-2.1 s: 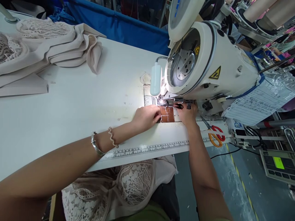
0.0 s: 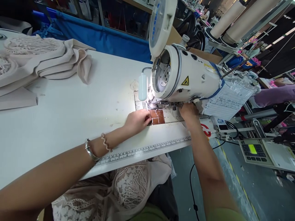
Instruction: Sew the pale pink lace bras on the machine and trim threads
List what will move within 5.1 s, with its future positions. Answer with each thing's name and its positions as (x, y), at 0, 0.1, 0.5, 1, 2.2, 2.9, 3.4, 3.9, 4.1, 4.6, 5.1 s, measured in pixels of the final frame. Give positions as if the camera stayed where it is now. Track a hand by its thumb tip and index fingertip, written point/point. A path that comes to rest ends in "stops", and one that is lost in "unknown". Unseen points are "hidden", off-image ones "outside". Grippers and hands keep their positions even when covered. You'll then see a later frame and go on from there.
small black thread snips: hidden hidden (159, 124) (158, 124) (152, 123) (151, 127) (182, 115) (181, 111) (170, 125) stops
left hand: (149, 118)/(148, 121) (149, 119)/(148, 121) (149, 118)/(148, 122) (149, 118)/(149, 122) (148, 115)/(149, 119) (145, 106)/(144, 107) unknown

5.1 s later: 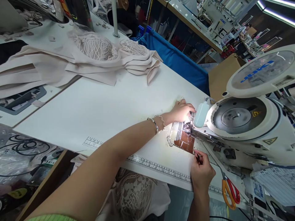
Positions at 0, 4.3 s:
pale pink lace bra: (129, 196) (117, 181)
left hand: (187, 113)/(191, 116) (97, 206)/(114, 184)
right hand: (196, 155)/(194, 151) (209, 195)/(195, 180)

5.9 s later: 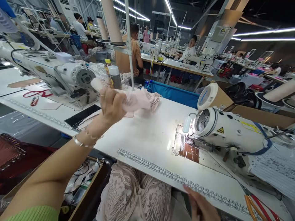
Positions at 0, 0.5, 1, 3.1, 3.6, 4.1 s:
small black thread snips: hidden hidden (176, 160) (159, 163) (168, 167) (194, 170)
pale pink lace bra: (131, 101) (165, 160) (164, 160) (152, 164) (161, 167) (184, 176)
left hand: (126, 103)/(124, 99) (147, 113)/(153, 105) (164, 165)/(164, 167) unknown

